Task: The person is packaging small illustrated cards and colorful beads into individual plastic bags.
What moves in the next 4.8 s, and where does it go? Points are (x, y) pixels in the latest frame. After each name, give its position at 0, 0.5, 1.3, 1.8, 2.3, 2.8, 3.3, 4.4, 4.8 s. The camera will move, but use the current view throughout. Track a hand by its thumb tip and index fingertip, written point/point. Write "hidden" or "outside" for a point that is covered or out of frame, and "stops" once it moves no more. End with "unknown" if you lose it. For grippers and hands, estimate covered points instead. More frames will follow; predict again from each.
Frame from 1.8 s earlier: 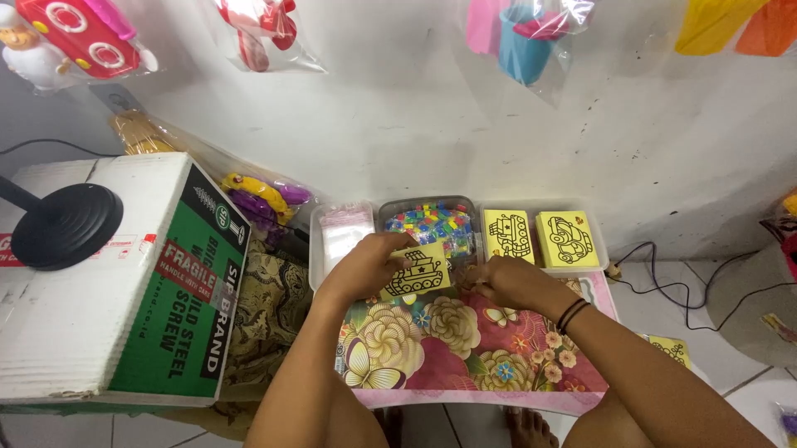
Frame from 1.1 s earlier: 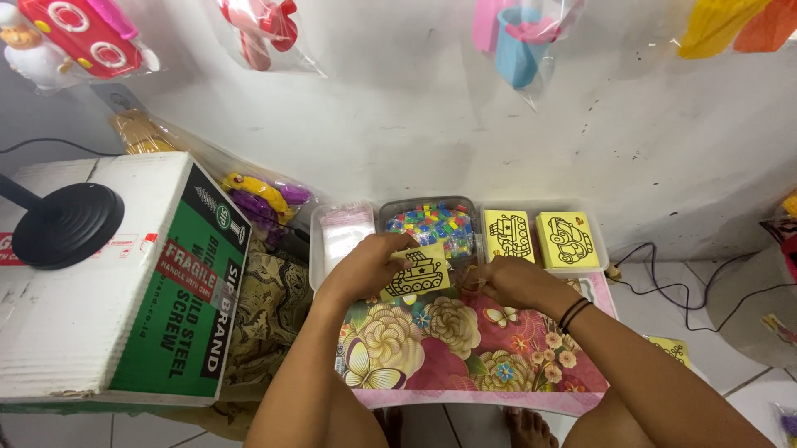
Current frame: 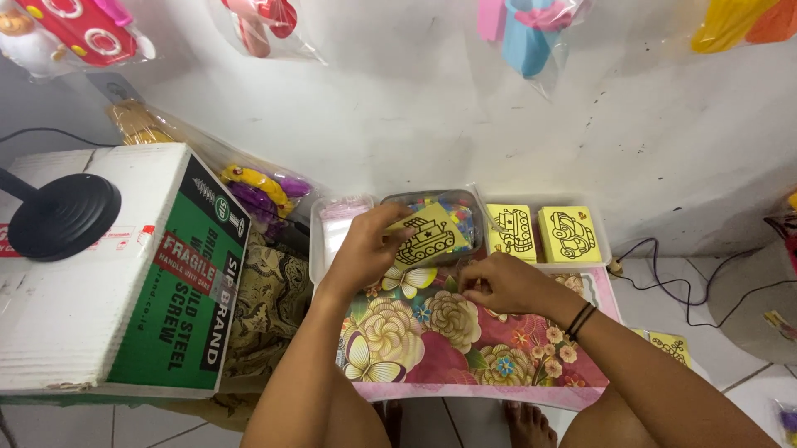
yellow tank picture card: (427, 236) (424, 248) (423, 252) (424, 253) (422, 254) (423, 254) (422, 256) (422, 258) (429, 268)
clear plastic bag: (463, 281) hidden hidden hidden hidden hidden hidden (456, 281) (492, 249)
left hand: (407, 235)/(416, 218) (411, 244)/(419, 232) (411, 246)/(419, 234) (410, 248)/(420, 233) (408, 249)/(417, 236) (409, 249)/(418, 237) (409, 249)/(418, 239) (408, 250)/(416, 239) (416, 257)/(423, 247)
right hand: (471, 300)/(465, 294) (456, 314)/(455, 313) (459, 311)/(463, 312) (458, 313)/(457, 314) (458, 308)/(461, 319) (461, 325)/(465, 323) (461, 321)/(463, 322) (467, 294)/(463, 293) (522, 228)/(524, 225)

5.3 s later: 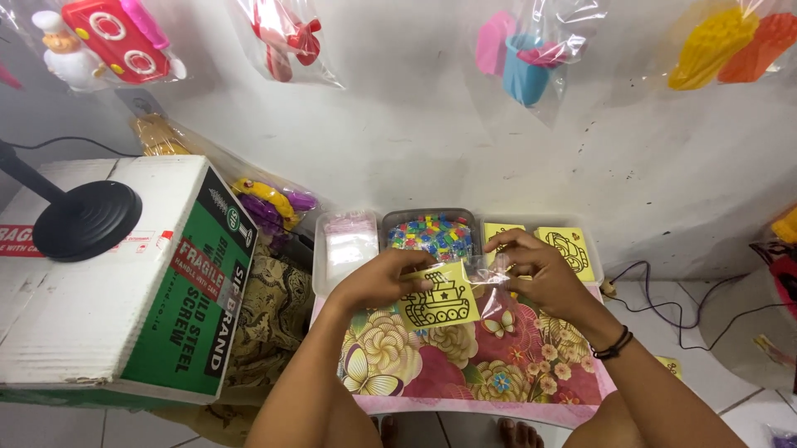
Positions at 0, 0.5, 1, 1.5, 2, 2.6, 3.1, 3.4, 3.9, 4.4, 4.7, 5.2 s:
yellow tank picture card: (438, 296) (443, 309) (447, 310) (449, 309) (448, 301) (452, 305) (463, 272) (466, 259) (467, 255) (469, 258) (472, 259) (446, 247)
clear plastic bag: (483, 284) (488, 289) (490, 290) (492, 289) (488, 275) (497, 293) (498, 271) (498, 263) (493, 260) (495, 262) (495, 263) (464, 250)
left hand: (429, 287)/(435, 277) (431, 299)/(443, 284) (434, 306)/(447, 280) (448, 318)/(458, 275) (447, 309)/(457, 269) (454, 317)/(467, 275) (447, 264)/(446, 240) (461, 285)/(450, 239) (457, 279)/(450, 241) (459, 270)/(457, 246) (460, 271)/(457, 248) (436, 259)/(428, 235)
right hand: (493, 282)/(496, 277) (473, 312)/(462, 264) (475, 315)/(471, 306) (475, 309)/(469, 302) (482, 288)/(493, 260) (477, 315)/(465, 282) (486, 282)/(497, 284) (493, 270)/(504, 272) (489, 277)/(501, 271) (487, 273)/(502, 275) (476, 281)/(504, 277) (476, 247)/(470, 253)

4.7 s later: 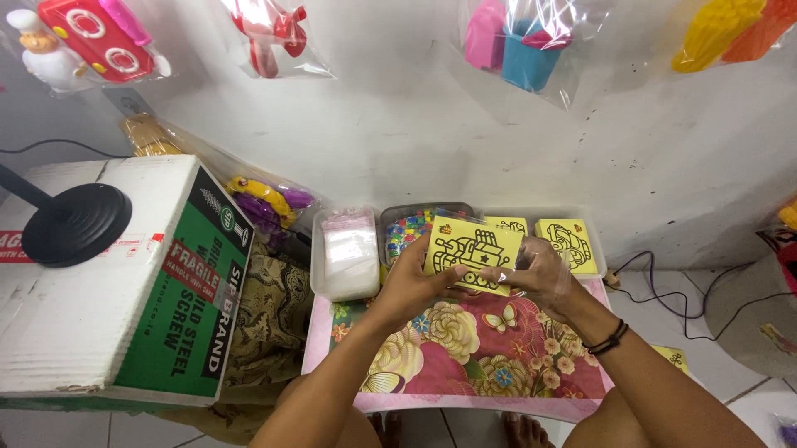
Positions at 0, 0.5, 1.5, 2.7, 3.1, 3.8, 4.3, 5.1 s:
yellow tank picture card: (472, 255) (446, 244) (389, 220) (413, 229) (416, 232) (444, 244) (459, 251) (459, 251)
clear plastic bag: (496, 259) (465, 246) (404, 220) (424, 229) (429, 232) (459, 245) (473, 254) (473, 252)
small bunch of colorful beads: hidden hidden hidden (498, 227) (481, 226) (486, 236) (455, 243) (464, 239)
left hand: (460, 268)/(457, 244) (435, 257)/(427, 231) (382, 231)/(374, 213) (406, 241)/(398, 221) (409, 246)/(401, 224) (434, 258)/(429, 236) (448, 265)/(406, 198) (449, 262)/(453, 237)
right hand: (477, 278)/(506, 273) (476, 243)/(470, 249) (417, 266)/(430, 262) (509, 229)/(504, 220) (497, 230)/(494, 221) (480, 239)/(497, 219) (461, 246)/(472, 243) (470, 237)/(477, 247)

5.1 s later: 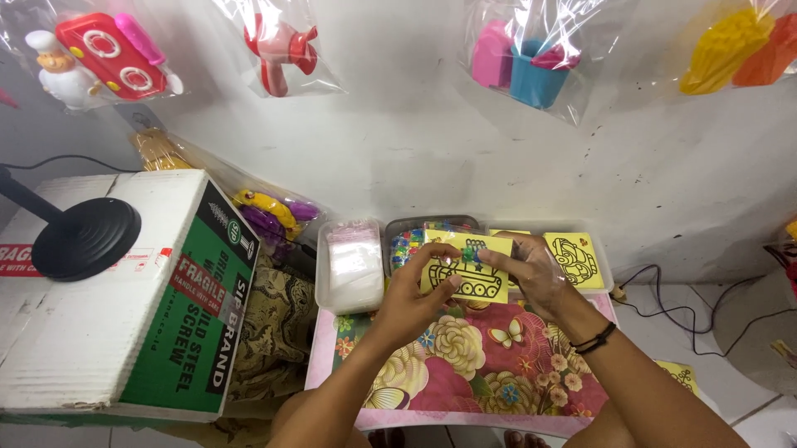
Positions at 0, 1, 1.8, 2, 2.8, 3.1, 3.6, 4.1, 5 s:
yellow tank picture card: (466, 266) (446, 236) (454, 274) (450, 282) (444, 281) (445, 279) (450, 282) (448, 281) (439, 281)
clear plastic bag: (479, 268) (454, 244) (452, 260) (448, 267) (441, 266) (441, 266) (445, 270) (443, 270) (436, 267)
small bunch of colorful beads: (471, 254) (441, 231) (446, 293) (444, 304) (440, 298) (442, 295) (447, 299) (447, 295) (438, 300)
left hand: (456, 277)/(459, 252) (445, 254)/(440, 229) (449, 267)/(426, 231) (449, 280)/(423, 233) (457, 281)/(422, 230) (431, 262)/(420, 224) (438, 268)/(427, 227) (439, 264)/(431, 230) (454, 282)/(418, 227)
right hand: (476, 253)/(483, 262) (491, 237)/(474, 235) (476, 270)/(474, 273) (472, 277)/(470, 280) (468, 288)/(460, 262) (469, 284)/(463, 254) (464, 296)/(466, 225) (469, 297)/(466, 217) (480, 301)/(462, 222)

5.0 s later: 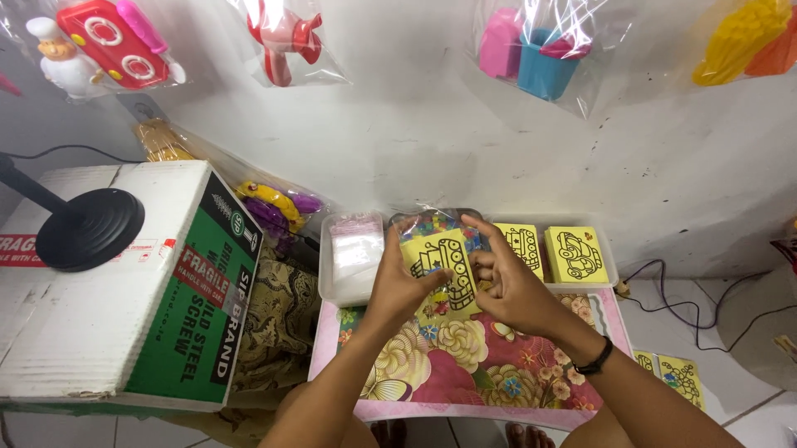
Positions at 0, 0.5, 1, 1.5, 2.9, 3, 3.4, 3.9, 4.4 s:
yellow tank picture card: (441, 274) (438, 273) (439, 268) (439, 266) (459, 272) (459, 270) (456, 264) (460, 274) (460, 288)
clear plastic bag: (438, 260) (436, 259) (435, 253) (435, 250) (458, 255) (458, 253) (455, 254) (460, 272) (460, 286)
small bunch of colorful beads: (440, 294) (439, 291) (433, 274) (434, 277) (446, 282) (445, 278) (445, 269) (447, 281) (449, 301)
left hand: (456, 275)/(420, 219) (446, 275)/(420, 219) (449, 286)/(397, 210) (456, 275)/(399, 206) (428, 251)/(434, 216) (427, 252)/(435, 221) (429, 253)/(439, 235) (426, 256)/(431, 257) (422, 254)/(425, 258)
right hand: (483, 295)/(465, 215) (475, 297)/(460, 216) (472, 296)/(460, 212) (471, 298)/(461, 218) (482, 267)/(473, 216) (484, 269)/(477, 217) (487, 255)/(478, 234) (483, 259)/(475, 248) (486, 255)/(481, 272)

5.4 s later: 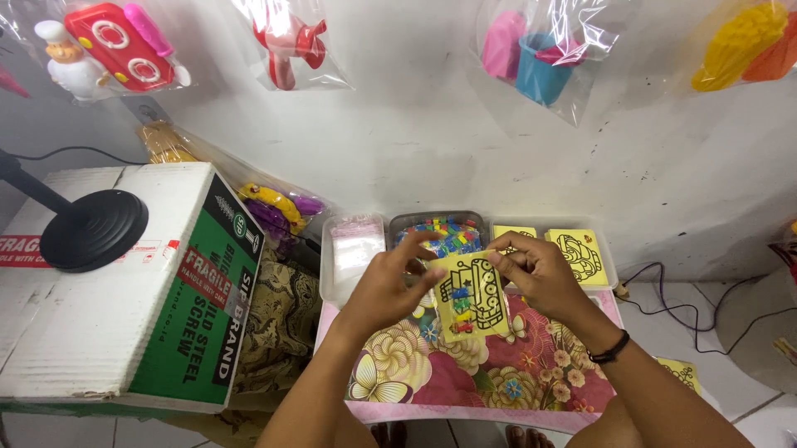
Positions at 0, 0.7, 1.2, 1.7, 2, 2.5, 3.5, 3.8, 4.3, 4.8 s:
yellow tank picture card: (468, 296) (460, 278) (465, 273) (464, 273) (464, 275) (459, 276) (458, 292) (457, 291) (451, 282) (451, 281)
clear plastic bag: (468, 294) (460, 277) (463, 272) (462, 272) (463, 273) (459, 275) (458, 291) (457, 290) (451, 282) (451, 281)
small bunch of colorful beads: (462, 310) (456, 291) (453, 284) (455, 288) (458, 294) (449, 292) (450, 317) (445, 312) (445, 304) (445, 305)
left hand: (441, 274)/(439, 239) (432, 261)/(437, 233) (438, 263)/(443, 237) (434, 261)/(439, 233) (434, 262)/(439, 234) (425, 254)/(429, 229) (454, 289)/(450, 239) (456, 291)/(455, 243) (453, 285)/(446, 239) (456, 282)/(446, 237)
right hand: (496, 253)/(486, 253) (474, 297)/(479, 215) (479, 292)/(473, 217) (487, 291)/(473, 225) (489, 287)/(473, 225) (494, 285)/(481, 216) (473, 302)/(471, 218) (485, 303)/(473, 228) (488, 314)/(461, 229) (479, 303)/(462, 229)

